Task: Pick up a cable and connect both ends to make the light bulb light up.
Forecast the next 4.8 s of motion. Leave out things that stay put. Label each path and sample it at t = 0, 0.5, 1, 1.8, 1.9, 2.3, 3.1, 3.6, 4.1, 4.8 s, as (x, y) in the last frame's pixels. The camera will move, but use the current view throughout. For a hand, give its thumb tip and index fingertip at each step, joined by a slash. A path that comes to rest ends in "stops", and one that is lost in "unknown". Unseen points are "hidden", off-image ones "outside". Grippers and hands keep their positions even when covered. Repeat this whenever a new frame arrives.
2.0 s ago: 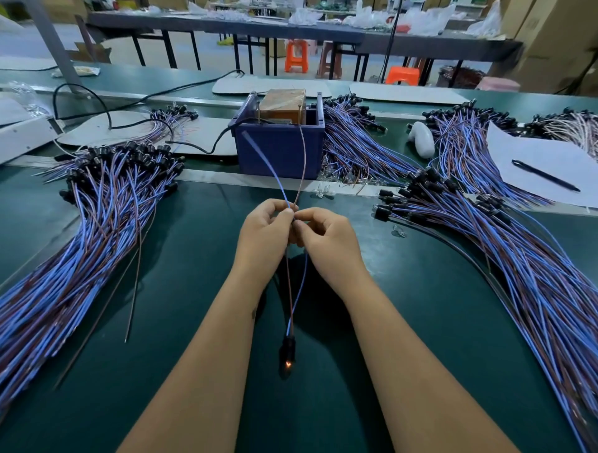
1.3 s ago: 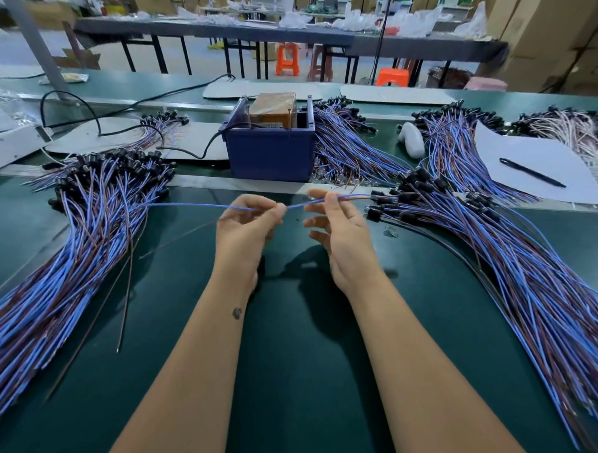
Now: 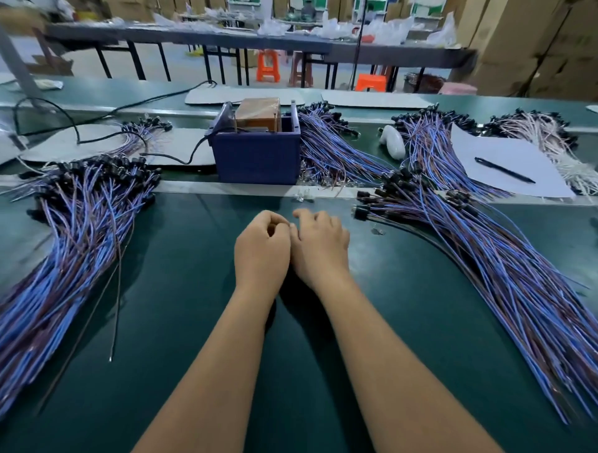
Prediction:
blue and brown cable with bulb socket: hidden hidden (136, 251) (201, 239) (206, 239) (285, 207) (272, 236) (281, 243) (280, 242) (310, 242)
left hand: (279, 228)/(293, 230) (164, 233)/(142, 211) (170, 233)/(179, 227) (239, 228)/(252, 232) (241, 225)/(255, 224) (246, 211)/(263, 215) (281, 209)/(291, 200) (293, 211)/(296, 203) (278, 203)/(284, 207) (229, 209)/(237, 204)
right hand: (292, 221)/(298, 210) (289, 234)/(289, 228) (289, 234)/(287, 230) (280, 238)/(276, 228) (280, 237)/(281, 238) (294, 219)/(295, 226) (284, 214)/(272, 221) (286, 229)/(272, 222) (275, 220)/(272, 220) (310, 225)/(298, 213)

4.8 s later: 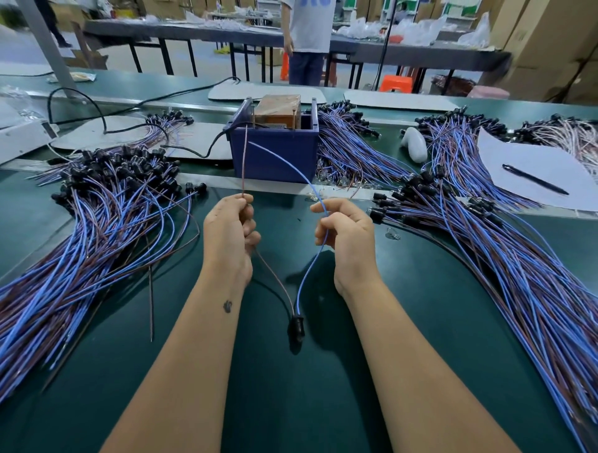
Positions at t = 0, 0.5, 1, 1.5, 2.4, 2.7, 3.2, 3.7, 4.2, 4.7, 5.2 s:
blue and brown cable with bulb socket: (322, 243) (332, 248) (332, 245) (329, 241) (323, 242) (324, 243) (323, 242) (321, 239) (320, 239) (318, 241) (294, 238)
left hand: (243, 205)/(251, 200) (248, 199)/(265, 197) (246, 198)/(257, 193) (241, 193)/(251, 189) (239, 195)/(249, 191) (238, 196)/(249, 191) (238, 196)/(249, 192) (237, 198)/(248, 194) (232, 199)/(244, 196) (238, 199)/(250, 196) (278, 194)/(283, 199)
right hand: (324, 226)/(312, 212) (335, 199)/(317, 198) (335, 204)/(321, 191) (333, 203)/(324, 190) (326, 203)/(316, 191) (329, 203)/(320, 190) (328, 203)/(319, 190) (324, 205)/(314, 191) (321, 207)/(310, 192) (320, 206)/(310, 191) (297, 214)/(284, 210)

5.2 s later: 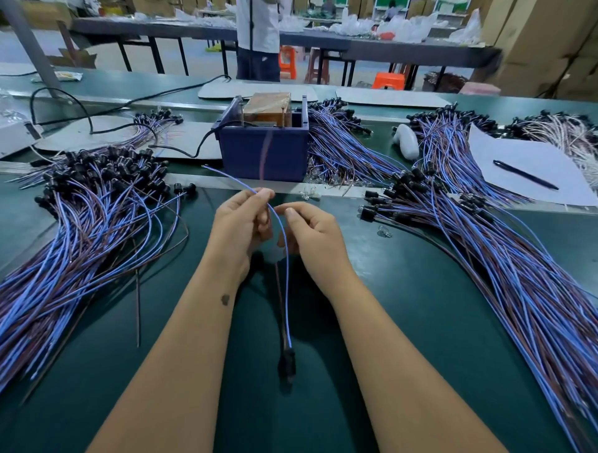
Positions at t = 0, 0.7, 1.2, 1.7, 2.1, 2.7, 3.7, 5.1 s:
blue and brown cable with bulb socket: (284, 238) (344, 258) (488, 265) hidden hidden hidden hidden hidden
blue and brown cable with bulb socket: hidden hidden hidden hidden hidden (152, 250) (273, 207) (270, 249)
left hand: (267, 193)/(272, 198) (350, 268)/(348, 271) (476, 294)/(489, 283) (337, 250)/(359, 252) (190, 234)/(174, 207) (190, 221)/(197, 217) (252, 205)/(257, 214) (275, 209)/(292, 204)
right hand: (287, 213)/(273, 210) (360, 203)/(349, 210) (470, 195)/(461, 209) (360, 219)/(359, 201) (264, 232)/(257, 228) (268, 232)/(257, 231) (304, 214)/(304, 216) (282, 225)/(270, 220)

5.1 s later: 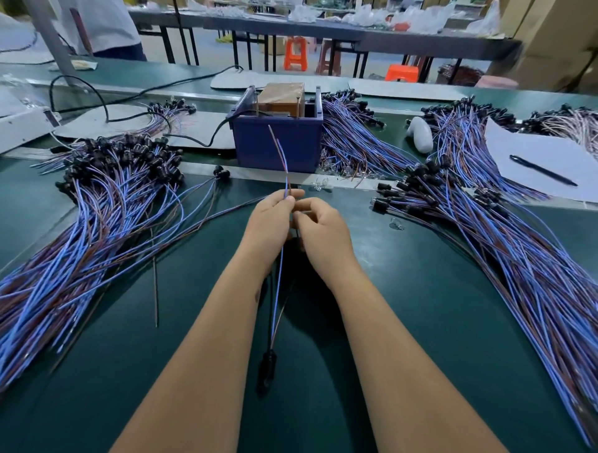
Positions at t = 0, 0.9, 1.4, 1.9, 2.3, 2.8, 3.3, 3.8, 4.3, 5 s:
blue and brown cable with bulb socket: (283, 238) (256, 237) (257, 235) (252, 232) (249, 232) (252, 233) (250, 233) (250, 233) (283, 234) (337, 212)
left hand: (289, 199)/(306, 194) (251, 191)/(272, 186) (251, 181)/(260, 166) (243, 180)/(252, 167) (240, 179)/(251, 166) (244, 181)/(256, 169) (241, 179)/(252, 168) (239, 178)/(250, 166) (290, 188)/(301, 190) (324, 208)/(321, 215)
right hand: (295, 214)/(283, 209) (321, 190)/(309, 183) (327, 194)/(314, 180) (330, 193)/(322, 176) (327, 192)/(320, 175) (331, 190)/(324, 173) (331, 191)/(324, 174) (332, 189)/(326, 172) (291, 202)/(285, 200) (363, 198)/(348, 203)

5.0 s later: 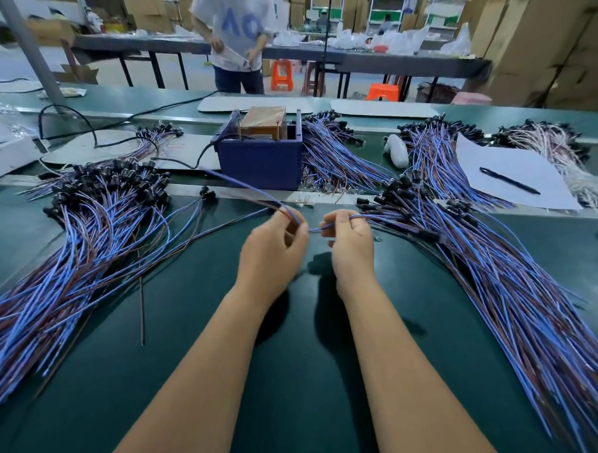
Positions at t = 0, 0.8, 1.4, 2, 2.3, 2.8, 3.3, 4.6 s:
blue and brown cable with bulb socket: (316, 228) (472, 292) stops
blue and brown cable with bulb socket: (187, 242) (187, 242) (165, 254) (248, 222) (257, 251) (259, 247) (303, 269) (315, 246)
left hand: (303, 224)/(302, 231) (386, 268)/(399, 267) (236, 225)/(245, 232) (241, 217)/(246, 211) (235, 234)/(231, 207) (230, 208)/(233, 196) (242, 215)/(223, 196) (237, 199)/(248, 194)
right hand: (341, 213)/(326, 219) (429, 243)/(438, 222) (247, 231)/(238, 204) (273, 260)/(278, 261) (253, 263)/(267, 270) (253, 232)/(255, 235) (295, 233)/(299, 235) (322, 203)/(314, 195)

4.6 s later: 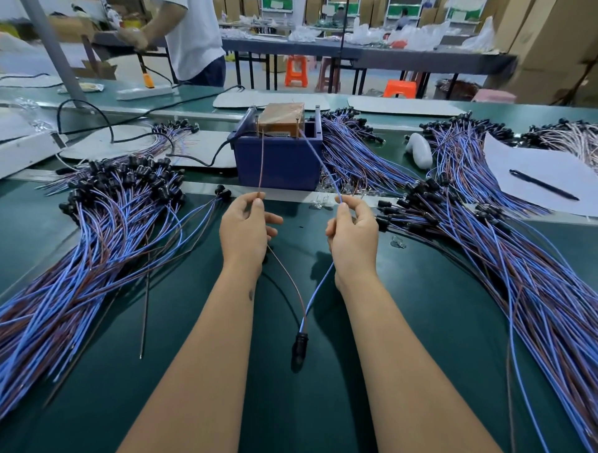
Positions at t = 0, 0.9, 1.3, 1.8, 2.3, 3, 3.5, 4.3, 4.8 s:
blue and brown cable with bulb socket: (335, 252) (331, 252) (331, 253) (332, 253) (332, 254) (306, 247) (289, 210) (395, 245) (544, 317)
left hand: (253, 200)/(265, 195) (253, 196)/(263, 191) (255, 195)/(265, 189) (257, 196)/(266, 189) (257, 195)/(266, 190) (295, 200)/(301, 207) (251, 189)/(253, 193) (378, 274)/(383, 282) (512, 329)/(513, 312)
right hand: (343, 206)/(334, 197) (340, 205)/(332, 196) (341, 205)/(333, 196) (342, 205)/(334, 197) (343, 204)/(335, 196) (303, 213)/(294, 203) (261, 253)/(263, 201) (396, 203)/(381, 207) (514, 231)/(517, 212)

